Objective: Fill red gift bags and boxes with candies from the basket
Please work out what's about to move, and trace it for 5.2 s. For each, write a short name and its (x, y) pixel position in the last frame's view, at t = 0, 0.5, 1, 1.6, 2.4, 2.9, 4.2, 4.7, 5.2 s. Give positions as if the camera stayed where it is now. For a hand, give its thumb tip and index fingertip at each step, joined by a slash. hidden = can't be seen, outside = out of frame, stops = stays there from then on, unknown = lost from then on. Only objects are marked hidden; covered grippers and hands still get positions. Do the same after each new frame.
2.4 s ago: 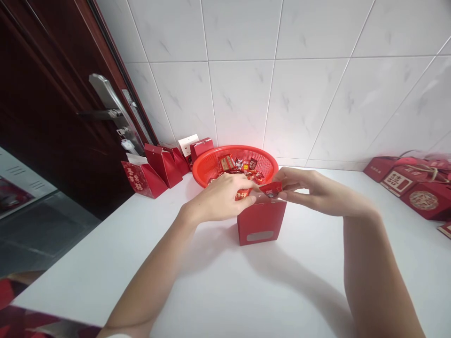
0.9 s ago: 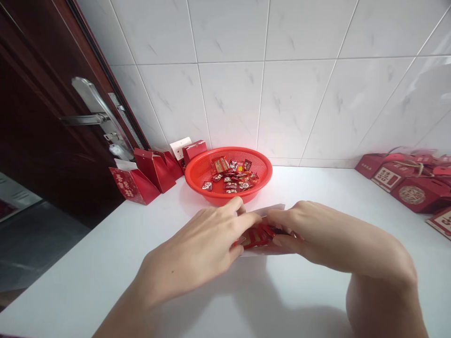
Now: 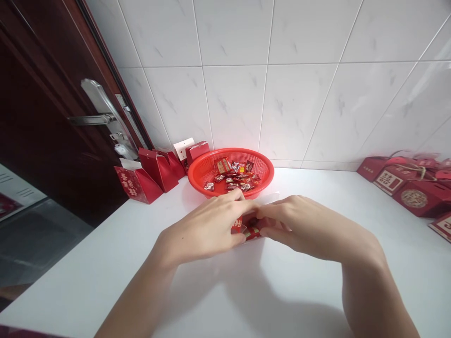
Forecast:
red gift bag with window: (251, 228) (245, 228) (243, 234) (259, 229) (251, 227) (248, 223) (244, 211) (250, 212) (252, 213)
red and gold wrapped candy: (237, 226) (238, 218) (237, 215) (272, 208) hidden hidden hidden hidden hidden
left hand: (252, 230)/(256, 226) (248, 231)/(245, 226) (245, 226)/(242, 219) (240, 241)/(265, 203) (237, 239)/(262, 211) (242, 221)/(266, 198) (239, 184)/(244, 181) (239, 175)/(245, 170) (240, 176)/(244, 176)
right hand: (264, 224)/(261, 236) (244, 220)/(261, 233) (241, 223)/(253, 218) (278, 214)/(274, 214) (273, 219)/(255, 230) (272, 217)/(263, 218) (262, 189)/(259, 188) (267, 178)/(259, 173) (266, 179)/(261, 175)

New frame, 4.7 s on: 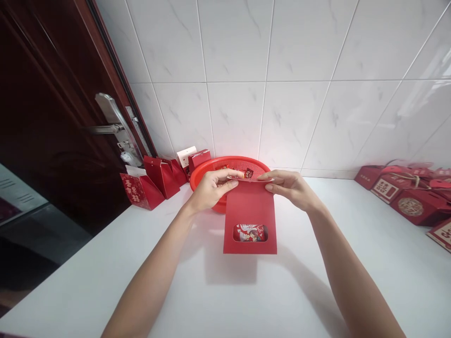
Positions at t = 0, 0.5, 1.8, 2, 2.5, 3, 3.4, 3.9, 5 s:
red gift bag with window: (250, 218) (251, 220) (253, 219) (254, 220) (254, 223) (251, 229) (250, 229) (250, 229) (258, 230)
left hand: (240, 183)/(245, 178) (240, 184)/(244, 184) (240, 203)/(250, 192) (240, 204)/(250, 194) (240, 206)/(242, 195) (228, 213)/(226, 205) (228, 210)/(227, 203) (232, 214)/(227, 203) (241, 222)/(236, 214)
right hand: (266, 185)/(258, 181) (265, 187)/(260, 183) (272, 209)/(259, 196) (274, 213)/(260, 198) (269, 208)/(263, 212) (270, 227)/(265, 216) (268, 232)/(265, 217) (268, 233)/(265, 219) (283, 218)/(283, 225)

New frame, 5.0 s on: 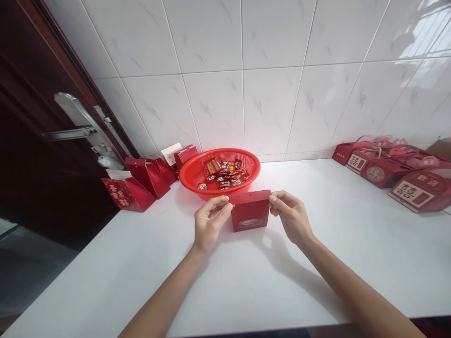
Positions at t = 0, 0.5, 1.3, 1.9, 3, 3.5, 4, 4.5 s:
red gift bag with window: (250, 210) (250, 211) (249, 211) (249, 227) (249, 227) (251, 232) (248, 222) (246, 218)
right hand: (271, 196)/(272, 203) (270, 197)/(271, 201) (265, 194)/(271, 201) (265, 197)/(265, 200) (265, 199)/(260, 201) (264, 201)/(262, 206) (269, 201)/(263, 203) (267, 205)/(261, 199)

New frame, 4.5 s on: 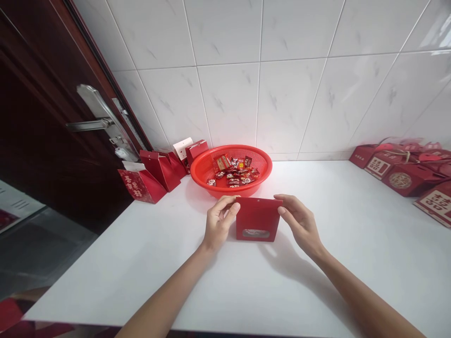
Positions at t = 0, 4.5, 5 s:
left hand: (241, 203)/(241, 203) (148, 165)/(147, 160) (131, 170)/(131, 171)
right hand: (280, 206)/(273, 199) outside unknown

